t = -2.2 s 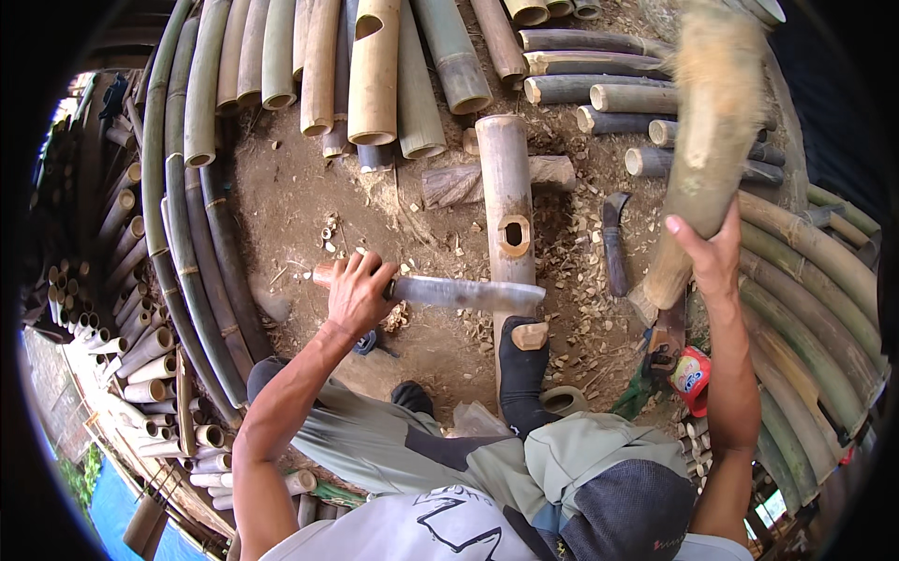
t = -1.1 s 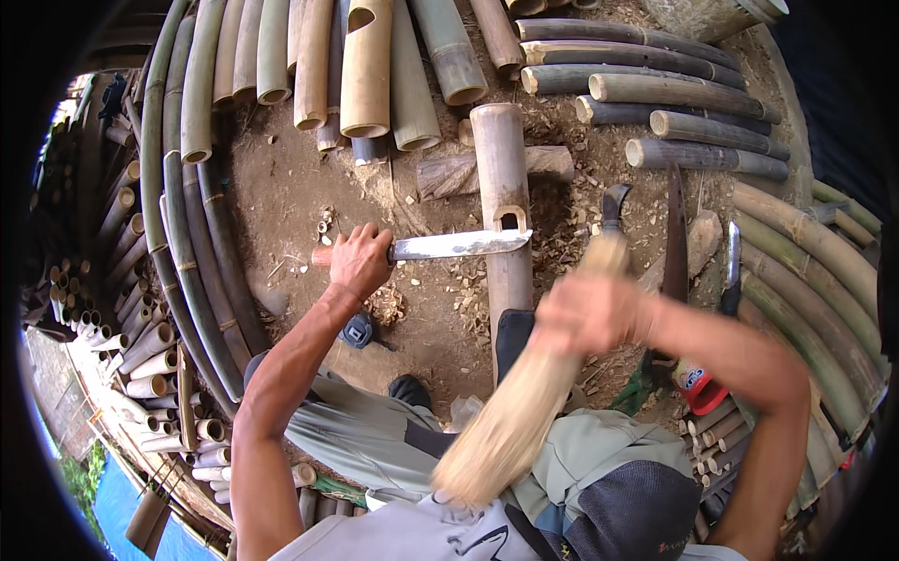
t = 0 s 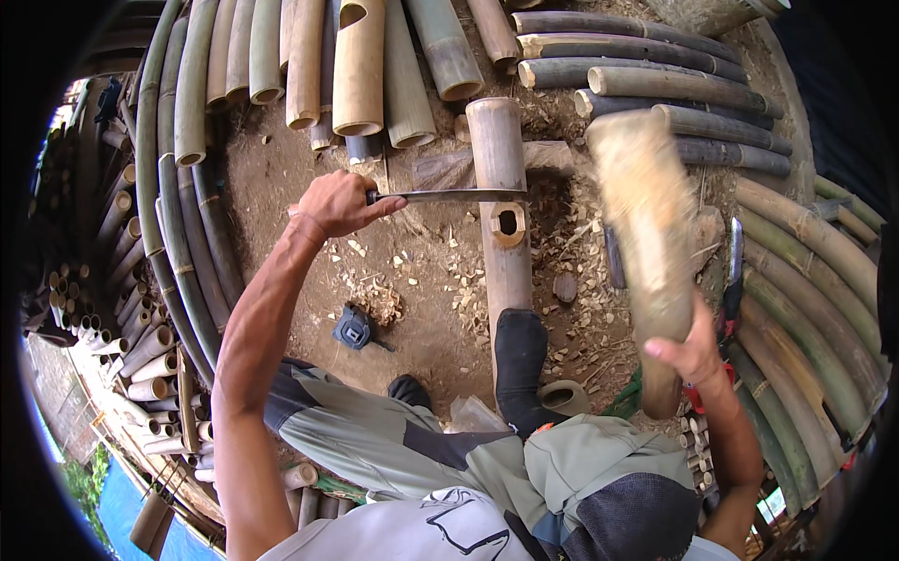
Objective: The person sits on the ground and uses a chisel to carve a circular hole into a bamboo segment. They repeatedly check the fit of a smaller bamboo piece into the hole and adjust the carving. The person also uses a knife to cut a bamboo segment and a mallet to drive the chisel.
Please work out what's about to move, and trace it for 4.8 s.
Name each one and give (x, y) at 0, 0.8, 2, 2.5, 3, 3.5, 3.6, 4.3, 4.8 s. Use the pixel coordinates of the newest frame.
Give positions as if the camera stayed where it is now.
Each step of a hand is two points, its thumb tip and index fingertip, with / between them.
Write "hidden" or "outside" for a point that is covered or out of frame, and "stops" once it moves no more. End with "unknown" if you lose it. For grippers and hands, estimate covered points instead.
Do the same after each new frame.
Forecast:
machete with wooden handle: (421, 196) (423, 200) (414, 209) (419, 210) (423, 275) (421, 234) (389, 228) (300, 217) (308, 222)
thick bamboo mallet: (653, 252) (655, 195) (684, 124) (591, 144) (638, 149) (554, 266) (541, 332) (581, 358) (622, 347)
small brown stone: (565, 288) (565, 288) (565, 288) (565, 288) (565, 288) (565, 288) (569, 288) (589, 289) (724, 127)
left hand: (404, 206)/(364, 208) (404, 212)/(356, 217) (401, 220)/(372, 216) (406, 223)/(377, 223) (394, 282)/(384, 259) (400, 249)/(381, 240) (390, 236)/(380, 244) (351, 252)/(324, 241) (371, 303)/(333, 295)
right hand: (651, 347)/(654, 277) (655, 286)/(655, 216) (625, 168)/(671, 103) (591, 220)/(623, 153) (627, 220)/(674, 145) (592, 281)/(561, 238) (584, 326)/(563, 283) (574, 298)/(591, 276) (712, 141)/(720, 139)

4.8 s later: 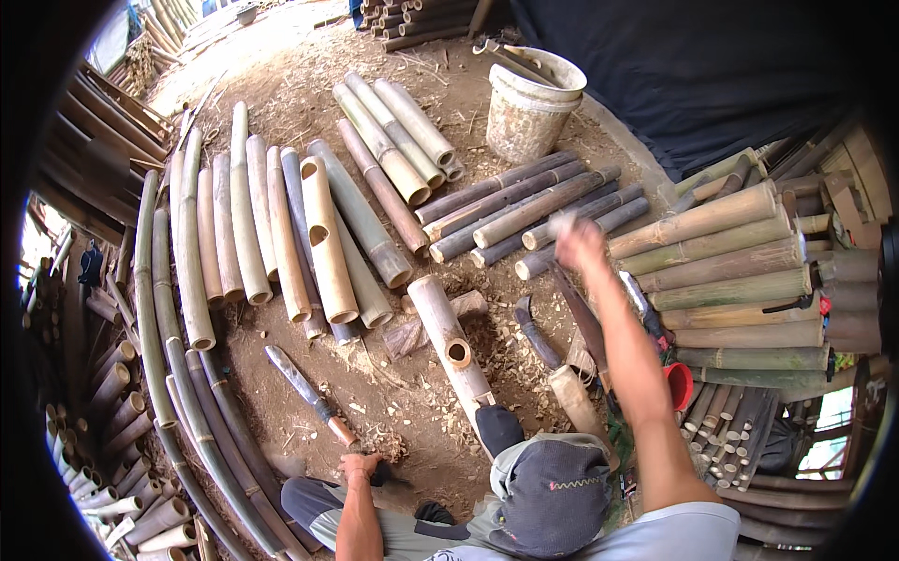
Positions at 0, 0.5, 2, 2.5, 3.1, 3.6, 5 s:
curved carving knife with dark handle: (537, 334) (537, 334) (683, 340) (516, 342) (473, 391) (500, 343) (456, 403)
blue and black tape measure: (378, 473) hidden (374, 440) stops
left hand: (382, 456)/(346, 457) (395, 444)/(382, 437) (494, 409)/(486, 408) (489, 357)/(521, 346) (475, 382)/(476, 405) (476, 350)/(486, 352) (464, 435)/(452, 432)
right hand: (561, 237)/(568, 231) (577, 301)/(584, 278) (677, 348)/(673, 336) (518, 353)/(507, 343) (479, 409)/(476, 395) (499, 357)/(497, 354) (449, 390)/(452, 407)

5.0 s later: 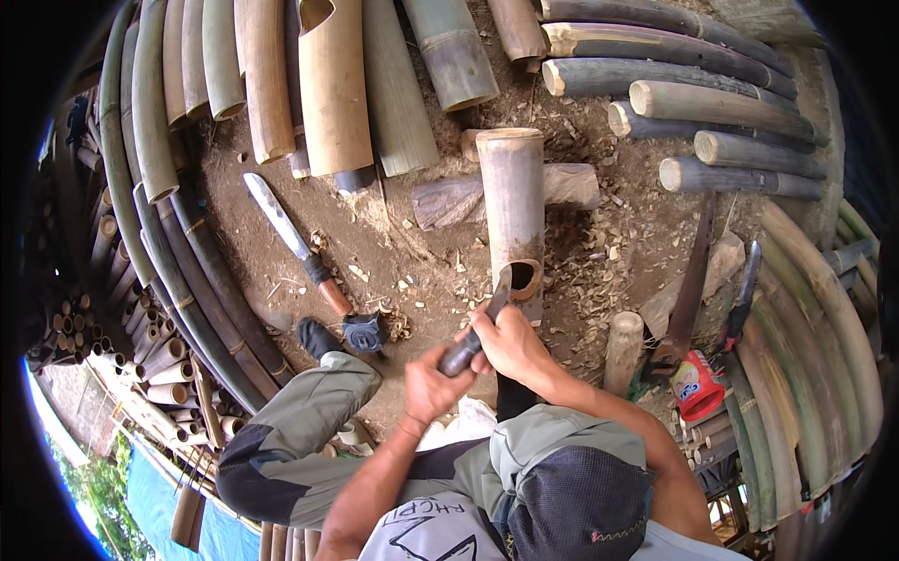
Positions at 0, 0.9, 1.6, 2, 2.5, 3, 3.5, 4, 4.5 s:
curved carving knife with dark handle: (479, 330) hidden (541, 329) (477, 334) (480, 330) (541, 319) (478, 294) (471, 309) (534, 313)
left hand: (472, 373)/(460, 355) (492, 306)/(481, 301) (530, 384)/(515, 358) (436, 355)/(446, 330) (435, 346)/(449, 315) (541, 372)/(522, 330) (448, 306)/(433, 297) (425, 312)/(423, 301) (540, 366)/(522, 333)
right hand: (477, 315)/(471, 335) (535, 269)/(509, 263) (533, 307)/(520, 317) (499, 316)/(484, 321) (495, 318)/(476, 316) (532, 309)/(524, 319) (503, 278)/(484, 281) (495, 304)/(474, 300) (529, 306)/(522, 319)

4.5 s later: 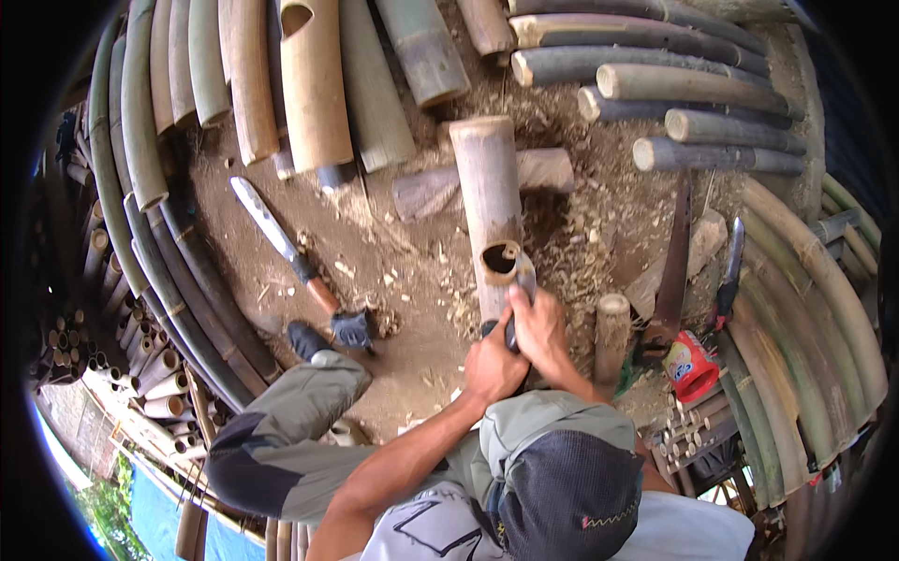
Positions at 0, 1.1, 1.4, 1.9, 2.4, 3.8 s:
curved carving knife with dark handle: (518, 302) (541, 304) (555, 289) (544, 274) (554, 221) (528, 324)
left hand: (528, 354)/(509, 323) (544, 387)/(508, 339) (547, 269)/(549, 300) (522, 254)/(544, 274) (487, 244)/(513, 241) (526, 297)/(545, 312)
right hand: (513, 294)/(507, 308) (534, 323)/(519, 303) (551, 302)/(552, 279) (547, 283)/(540, 267) (530, 267)/(535, 269) (554, 346)/(546, 313)

